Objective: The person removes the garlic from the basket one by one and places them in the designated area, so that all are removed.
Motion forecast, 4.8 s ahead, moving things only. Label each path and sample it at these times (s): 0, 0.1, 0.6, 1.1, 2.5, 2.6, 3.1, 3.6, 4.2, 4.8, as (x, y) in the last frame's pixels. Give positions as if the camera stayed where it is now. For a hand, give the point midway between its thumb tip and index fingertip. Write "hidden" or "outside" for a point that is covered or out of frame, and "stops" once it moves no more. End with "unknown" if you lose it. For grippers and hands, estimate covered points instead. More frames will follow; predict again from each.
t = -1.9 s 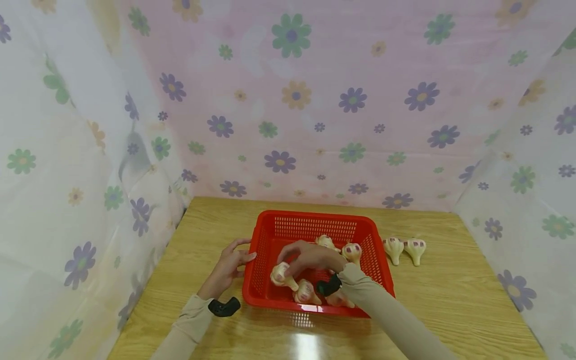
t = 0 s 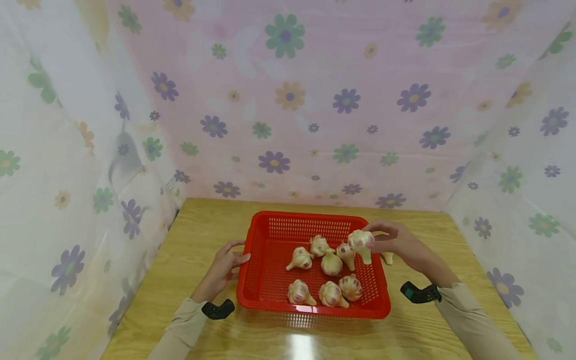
white garlic bulb with purple marks: (361, 243) (365, 243) (385, 242) (404, 241) (428, 243) stops
right hand: (372, 240) (376, 240) (399, 239) (419, 239) (442, 238) (443, 239) (440, 244) unknown

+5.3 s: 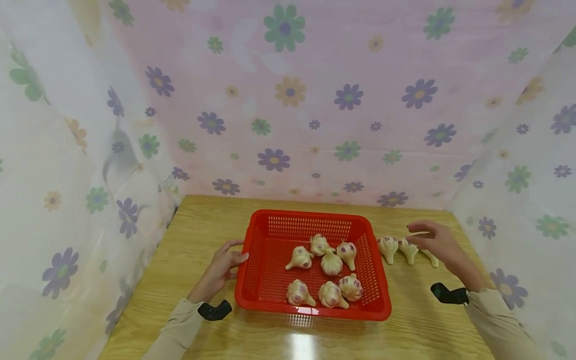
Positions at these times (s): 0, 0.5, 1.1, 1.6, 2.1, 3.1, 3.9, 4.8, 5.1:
white garlic bulb with purple marks: (347, 253) (347, 253) (347, 253) (347, 253) (339, 249) (327, 251) (333, 240) (360, 226) (371, 225)
right hand: (414, 233) (390, 234) (370, 235) (353, 238) (343, 243) (329, 249) (338, 236) (366, 221) (379, 219)

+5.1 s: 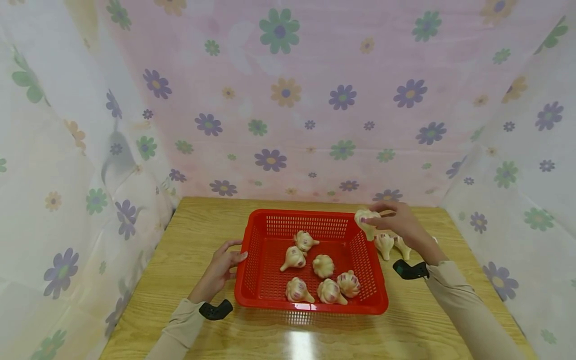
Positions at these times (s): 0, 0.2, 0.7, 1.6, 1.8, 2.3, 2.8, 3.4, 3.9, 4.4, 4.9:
white garlic bulb with purple marks: (366, 221) (373, 221) (390, 222) (415, 225) (422, 226) (439, 230) (450, 237) (453, 242) (453, 248) stops
right hand: (374, 216) (380, 215) (397, 216) (424, 219) (430, 220) (447, 225) (456, 232) (457, 236) (458, 243) (457, 244) (462, 243)

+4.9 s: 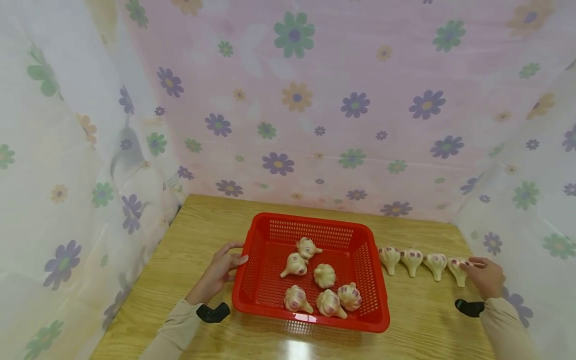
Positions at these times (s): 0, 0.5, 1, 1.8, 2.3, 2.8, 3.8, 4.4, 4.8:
right hand: (473, 263) (479, 264) (475, 254) (432, 238) (400, 240) (367, 240) (317, 245) (306, 251) (304, 251)

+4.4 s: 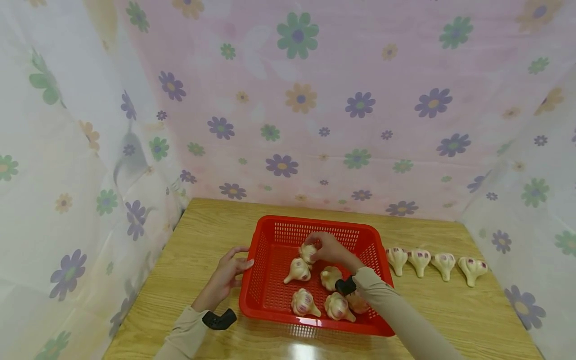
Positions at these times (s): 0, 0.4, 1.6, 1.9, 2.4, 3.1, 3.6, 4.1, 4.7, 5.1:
white garlic bulb with purple marks: (309, 253) (308, 252) (309, 253) (308, 249) (316, 239) (340, 239) (359, 240) (376, 248) (388, 255) (395, 261)
right hand: (312, 253) (311, 254) (310, 253) (309, 249) (319, 239) (344, 238) (364, 237) (383, 244) (395, 250) (403, 255)

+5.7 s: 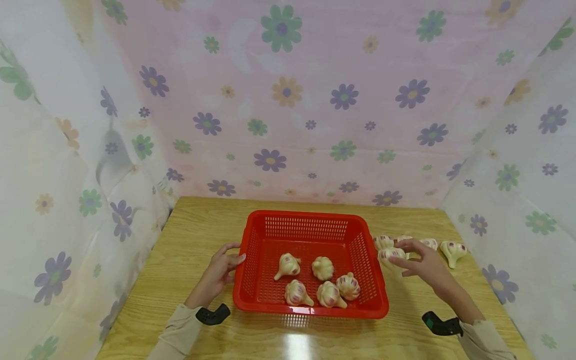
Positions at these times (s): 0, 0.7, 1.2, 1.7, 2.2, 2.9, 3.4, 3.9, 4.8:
white garlic bulb with purple marks: (392, 258) (395, 270) (395, 277) (395, 283) (393, 280) stops
right hand: (400, 253) (403, 263) (401, 271) (400, 276) (399, 272) (400, 270) (399, 271) (401, 270) (387, 245)

